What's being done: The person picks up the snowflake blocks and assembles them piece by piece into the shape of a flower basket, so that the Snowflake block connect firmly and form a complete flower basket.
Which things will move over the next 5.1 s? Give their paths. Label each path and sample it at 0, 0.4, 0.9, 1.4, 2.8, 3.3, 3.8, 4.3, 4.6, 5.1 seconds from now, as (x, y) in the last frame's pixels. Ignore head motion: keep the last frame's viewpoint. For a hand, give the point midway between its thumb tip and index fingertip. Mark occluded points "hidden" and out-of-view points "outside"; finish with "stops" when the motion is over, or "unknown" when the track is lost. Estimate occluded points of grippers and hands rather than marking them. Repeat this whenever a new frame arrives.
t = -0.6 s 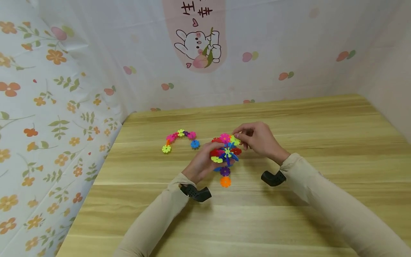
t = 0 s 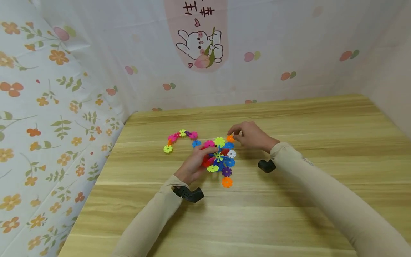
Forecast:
yellow snowflake block: (220, 142) (218, 144) (219, 142) (221, 143) (222, 141) (225, 140) (212, 139) stops
orange snowflake block: (231, 138) (230, 138) (237, 141) (239, 143) (233, 146) (235, 145) (221, 142) stops
white snowflake block: (232, 153) (232, 153) (232, 153) (232, 153) (232, 153) (232, 153) (232, 153) (234, 154) (238, 153) (240, 149)
left hand: (220, 148) (219, 149) (223, 150) (225, 151) (229, 149) (231, 148) (217, 148) (219, 149) (220, 149) (223, 149)
right hand: (232, 136) (233, 139) (239, 139) (241, 141) (235, 144) (236, 145) (235, 148) (237, 155) (241, 154) (241, 149)

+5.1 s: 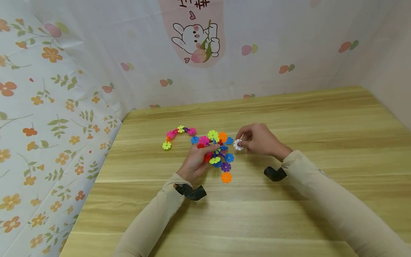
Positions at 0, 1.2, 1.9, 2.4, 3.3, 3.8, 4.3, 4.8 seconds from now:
yellow snowflake block: (213, 135) (215, 133) (215, 133) (216, 132) (198, 141) (199, 141) (200, 141) (204, 141)
orange snowflake block: (222, 137) (224, 135) (225, 134) (226, 133) (207, 137) (208, 137) (209, 138) (213, 137)
white snowflake block: (238, 144) (232, 142) (232, 143) (233, 141) (217, 138) (217, 137) (218, 139) (222, 138)
blue snowflake block: (229, 158) (229, 158) (229, 158) (229, 158) (229, 158) (230, 157) (236, 153) (233, 144)
left hand: (221, 144) (222, 140) (221, 140) (220, 139) (210, 143) (210, 143) (210, 143) (217, 144)
right hand: (240, 144) (235, 141) (233, 142) (234, 138) (232, 152) (233, 159) (238, 152) (236, 143)

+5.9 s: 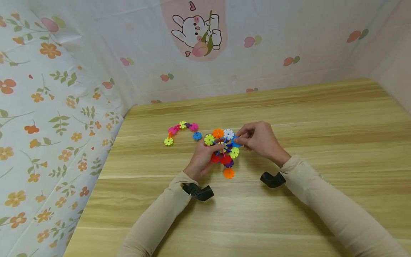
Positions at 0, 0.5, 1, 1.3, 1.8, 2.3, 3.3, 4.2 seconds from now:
multicolored snowflake block basket: (222, 147) (225, 147) (224, 147) (225, 146) (234, 125) (230, 131) (226, 148) (220, 153)
yellow snowflake block: (209, 140) (213, 141) (210, 139) (211, 138) (222, 117) (219, 138) (220, 159) (214, 164)
orange snowflake block: (218, 133) (221, 134) (220, 133) (220, 133) (232, 112) (230, 137) (230, 159) (224, 164)
white snowflake block: (229, 134) (232, 134) (230, 134) (231, 133) (244, 113) (242, 132) (239, 153) (232, 159)
blue snowflake block: (236, 142) (237, 142) (236, 139) (237, 138) (248, 120) (234, 124) (237, 142) (231, 149)
left hand: (226, 140) (230, 140) (222, 138) (224, 138) (218, 135) (222, 127) (224, 137) (216, 142)
right hand: (238, 141) (240, 142) (238, 140) (238, 142) (248, 123) (248, 129) (246, 141) (230, 138)

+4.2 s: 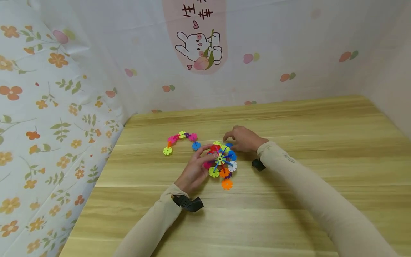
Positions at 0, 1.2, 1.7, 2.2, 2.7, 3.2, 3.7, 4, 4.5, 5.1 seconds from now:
multicolored snowflake block basket: (220, 161) (223, 164) (224, 166) (224, 166) (224, 166) (196, 161) (206, 161) (207, 162) (215, 166) (222, 168)
yellow snowflake block: (214, 172) (212, 173) (213, 174) (213, 175) (213, 176) (185, 171) (194, 167) (193, 167) hidden hidden
orange snowflake block: (224, 172) (221, 176) (223, 177) (223, 179) (223, 179) (194, 174) (201, 172) (200, 173) (205, 176) (211, 176)
white snowflake block: (232, 166) (232, 171) (233, 173) (234, 175) (233, 174) (204, 170) (212, 172) (210, 174) (215, 179) (221, 181)
blue snowflake block: (231, 156) (236, 161) (237, 163) (237, 165) (237, 164) (208, 161) (218, 164) (218, 167) (225, 173) (232, 176)
blue snowflake block: (229, 145) (239, 144) (234, 150) (233, 151) (231, 153) (201, 148) (218, 152) (219, 154) (225, 158) (234, 161)
purple snowflake block: (228, 173) (228, 173) (228, 173) (228, 173) (228, 173) (228, 173) (226, 173) (231, 172) (237, 150) (233, 149)
left hand: (217, 150) (223, 152) (225, 152) (225, 153) (224, 153) (198, 149) (209, 149) (210, 149) (220, 152) (229, 153)
right hand: (230, 146) (242, 143) (236, 148) (234, 149) (231, 151) (231, 165) (228, 173) (234, 171) (239, 152) (236, 147)

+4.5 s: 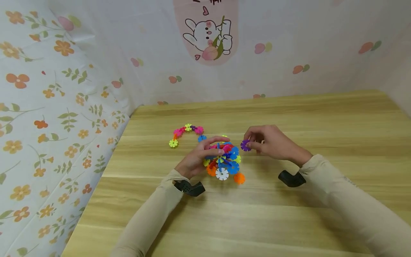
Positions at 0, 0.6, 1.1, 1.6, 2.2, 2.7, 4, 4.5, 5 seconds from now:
multicolored snowflake block basket: (223, 161) (230, 162) (232, 163) (234, 164) (237, 165) (236, 166) (223, 155) (217, 151) (214, 149)
orange snowflake block: (212, 170) (218, 171) (220, 172) (222, 174) (225, 174) (224, 176) hidden hidden hidden
white snowflake block: (222, 173) (229, 176) (231, 177) (232, 179) (236, 179) (236, 182) hidden hidden hidden
blue snowflake block: (232, 168) (240, 171) (243, 173) (244, 174) (246, 175) (246, 176) hidden hidden hidden
blue snowflake block: (233, 153) (243, 156) (246, 159) (249, 160) (252, 162) (250, 163) hidden hidden hidden
purple snowflake block: (246, 145) (242, 144) (242, 149) (242, 151) (246, 152) (245, 154) (233, 154) (221, 152) hidden
left hand: (228, 146) (238, 147) (240, 148) (241, 149) (244, 151) (244, 153) (225, 144) (215, 141) (211, 139)
right hand: (248, 147) (245, 142) (243, 143) (244, 146) (248, 149) (247, 151) (245, 138) (231, 145) (229, 148)

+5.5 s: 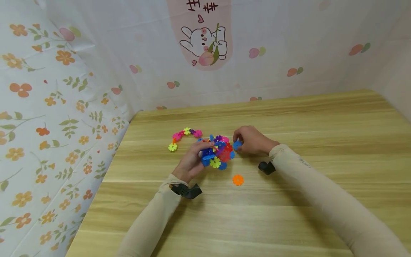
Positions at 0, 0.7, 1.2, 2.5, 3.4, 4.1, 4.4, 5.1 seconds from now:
multicolored snowflake block basket: (216, 151) (220, 150) (222, 152) (218, 149) (215, 149) (222, 155) stops
purple snowflake block: hidden hidden (229, 149) hidden (220, 152) (226, 160) (227, 160) (231, 163)
blue snowflake block: (237, 145) (241, 135) (235, 139) (228, 139) (226, 143) (234, 151) (236, 151) (238, 154)
blue snowflake block: (232, 155) (232, 155) (232, 155) (232, 155) (236, 153) (237, 137) (234, 139) (234, 144)
left hand: (215, 144) (219, 140) (223, 142) (219, 139) (218, 139) (225, 144) (227, 145) (229, 145)
right hand: (238, 148) (243, 136) (237, 138) (239, 139) (238, 152) (238, 135) (236, 136) (236, 142)

